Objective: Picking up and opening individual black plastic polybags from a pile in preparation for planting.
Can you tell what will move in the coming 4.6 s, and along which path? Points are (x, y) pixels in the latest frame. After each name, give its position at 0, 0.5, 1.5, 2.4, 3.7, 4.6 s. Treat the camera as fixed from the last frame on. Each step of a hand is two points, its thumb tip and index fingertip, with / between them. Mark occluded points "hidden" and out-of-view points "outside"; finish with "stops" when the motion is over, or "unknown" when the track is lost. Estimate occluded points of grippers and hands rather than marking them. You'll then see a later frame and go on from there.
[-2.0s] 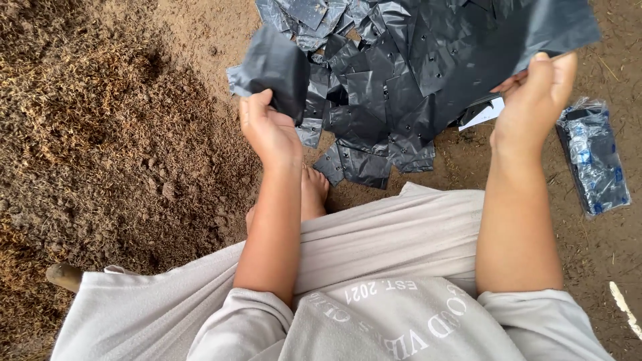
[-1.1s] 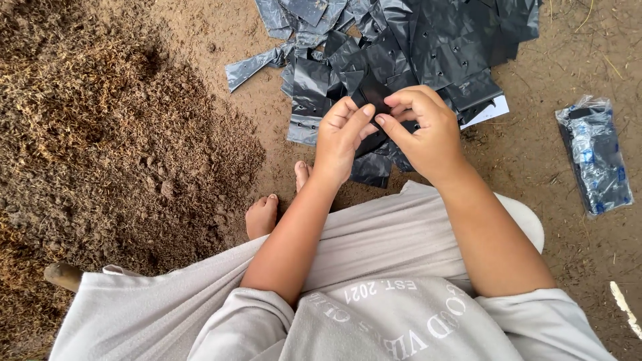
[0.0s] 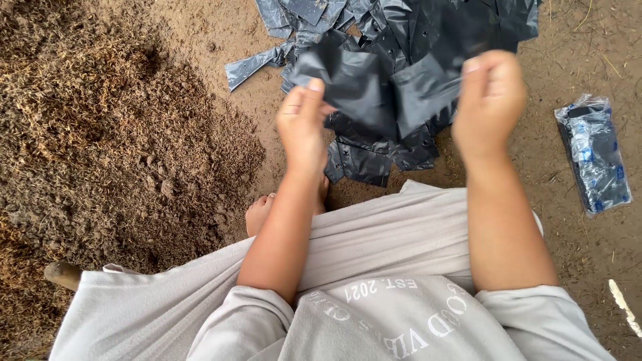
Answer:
clear plastic wrapper with blue print: (593, 155) (593, 155) (593, 155) (593, 155) (559, 89) (381, 153)
stack of folded black polybags: (594, 158) (594, 158) (594, 158) (594, 158) (551, 93) (381, 155)
black polybag: (343, 82) (341, 88) (258, 74) (339, 88) hidden hidden
black polybag: (436, 80) (423, 71) (555, 27) hidden hidden hidden
left hand: (319, 84)/(319, 103) (333, 89)/(331, 108) (221, 99)/(232, 91) (355, 116)/(351, 109) (419, 142)/(400, 94) (385, 154)/(401, 156)
right hand: (477, 61)/(474, 69) (464, 80)/(449, 71) (575, 34)/(564, 64) (537, 56)/(544, 41) (612, 119)/(609, 111) (441, 111)/(435, 118)

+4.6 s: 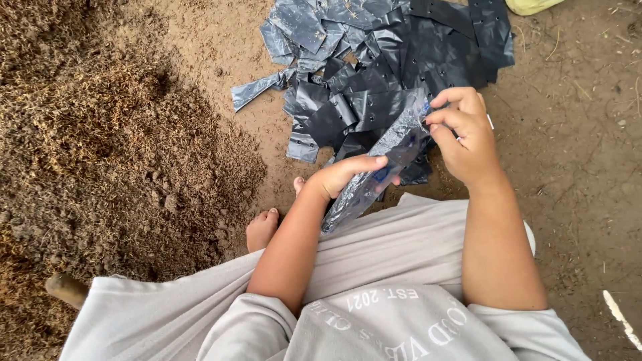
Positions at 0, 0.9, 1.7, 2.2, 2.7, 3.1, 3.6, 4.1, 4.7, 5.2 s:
clear plastic wrapper with blue print: (379, 162) (368, 161) (359, 175) (349, 174) (358, 167) (378, 151) (421, 118) (415, 119) (339, 66) (412, 75)
stack of folded black polybags: (379, 164) (372, 160) (369, 172) (361, 171) (370, 161) (397, 144) (437, 119) (446, 117) (532, 125) (411, 150)
left hand: (383, 162)/(397, 166) (357, 178)/(375, 153) (384, 142)/(394, 180) (375, 134)/(377, 168) (377, 146)/(387, 161) (367, 168)/(389, 159) (354, 130)/(359, 135) (345, 129)/(350, 144) (310, 114)/(315, 104) (366, 120)/(371, 110)
right hand: (433, 121)/(428, 128) (425, 138)/(405, 132) (410, 159)/(400, 150) (376, 157)/(386, 152) (386, 145)/(400, 133) (426, 134)/(445, 125) (474, 108)/(503, 102) (470, 103)/(494, 98) (557, 114)/(554, 97) (427, 145)/(417, 130)

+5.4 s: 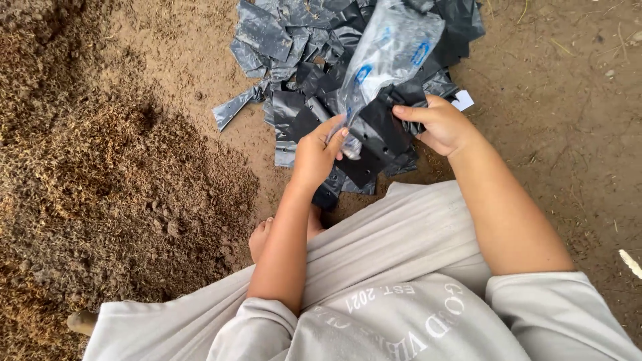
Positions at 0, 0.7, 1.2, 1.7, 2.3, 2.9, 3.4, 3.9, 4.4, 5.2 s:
clear plastic wrapper with blue print: (386, 60) outside stops
stack of folded black polybags: (383, 128) (618, 72) (346, 137) (344, 160) (341, 143) (332, 138) (338, 154) (325, 127) (264, 151) (363, 82)
left hand: (343, 131)/(339, 120) (332, 132)/(330, 121) (291, 123)/(332, 111) (336, 129)/(371, 145) (347, 156)/(349, 135) (338, 147)/(340, 116) (304, 120)/(348, 116) (288, 74)/(324, 79) (111, 79)/(199, 63) (367, 69)/(364, 63)
right hand: (400, 112)/(392, 102) (617, 80)/(601, 76) (405, 106)/(402, 109) (362, 127)/(367, 108) (365, 127)/(376, 96) (368, 105)/(342, 132) (348, 134)/(367, 118) (349, 152)/(356, 139) (332, 228)/(343, 232) (445, 65)/(434, 65)

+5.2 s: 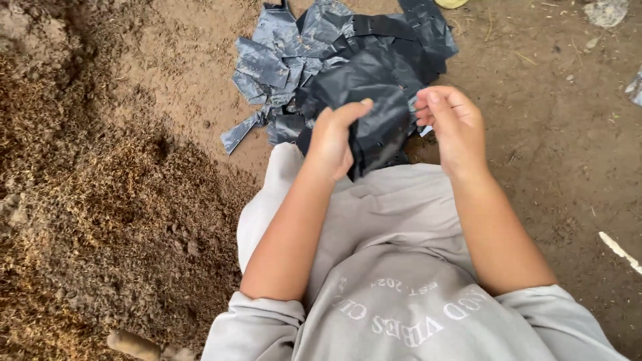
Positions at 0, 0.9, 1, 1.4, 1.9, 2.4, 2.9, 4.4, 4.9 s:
stack of folded black polybags: (366, 112) (346, 103) (323, 93) (222, 85) (271, 118) (322, 133) (323, 143) (320, 148) (322, 150)
left hand: (369, 103)/(365, 96) (328, 84)/(344, 87) (293, 71)/(309, 70) (167, 88)/(175, 68) (228, 116)/(229, 104) (307, 128)/(316, 124) (331, 142)/(328, 135) (306, 152)/(314, 146) (315, 147)/(311, 142)
right hand: (431, 94)/(423, 93) (390, 88)/(398, 74) (392, 109)/(396, 108) (324, 190)/(325, 195) (287, 229)/(292, 231) (362, 146)/(366, 149) (340, 131)/(345, 127) unknown

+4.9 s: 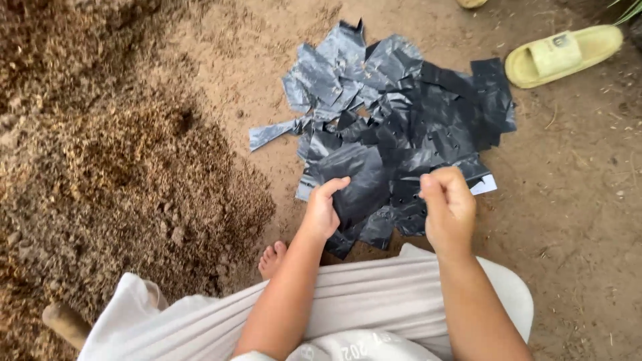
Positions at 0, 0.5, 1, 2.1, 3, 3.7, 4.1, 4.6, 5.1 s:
stack of folded black polybags: (354, 183) (359, 184) (363, 183) (364, 179) (324, 165) (330, 169) (337, 168) (341, 168) (353, 180)
black polybag: hidden hidden hidden (397, 168) (444, 160) (423, 159) (426, 148) (415, 154) hidden
left hand: (350, 178)/(343, 171) (365, 187)/(355, 173) (350, 183)/(345, 178) (352, 175)/(346, 172) (318, 163)/(312, 167) (323, 172)/(315, 172) (332, 167)/(323, 168) (340, 163)/(331, 162) (359, 177)/(364, 173)
right hand: (428, 175)/(427, 192) (386, 177)/(395, 182) (401, 166)/(396, 171) (407, 161)/(411, 156) (481, 143)/(485, 161) (429, 156)/(445, 171) (420, 156)/(428, 163) (424, 163)/(437, 171) (380, 180)/(391, 178)

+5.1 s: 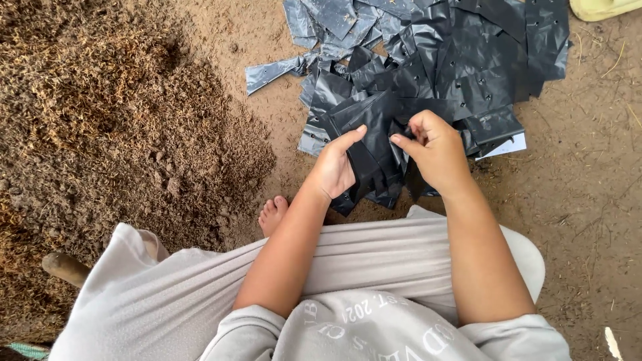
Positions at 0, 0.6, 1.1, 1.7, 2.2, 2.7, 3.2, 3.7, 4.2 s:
stack of folded black polybags: (363, 135) (355, 132) (344, 132) (359, 136) (365, 139) (362, 140) (359, 126) (317, 114) (364, 129)
black polybag: hidden (387, 134) (395, 138) (438, 101) hidden hidden hidden hidden hidden
black polybag: hidden hidden hidden hidden (392, 143) (395, 154) (417, 144) (528, 154) (408, 156)
left hand: (371, 134)/(376, 128) (377, 144)/(368, 129) (346, 124)/(338, 114) (364, 132)/(353, 119) (377, 135)/(368, 126) (385, 136)/(376, 118) (377, 130)/(363, 115) (304, 114)/(288, 104) (383, 141)/(324, 92)
right hand: (395, 137)/(409, 135) (383, 155)/(403, 161) (424, 147)/(440, 151) (448, 104)/(463, 103) (401, 125)/(404, 131) (399, 128)/(390, 120) (435, 113)/(435, 121) (622, 146)/(603, 130) (424, 133)/(423, 137)

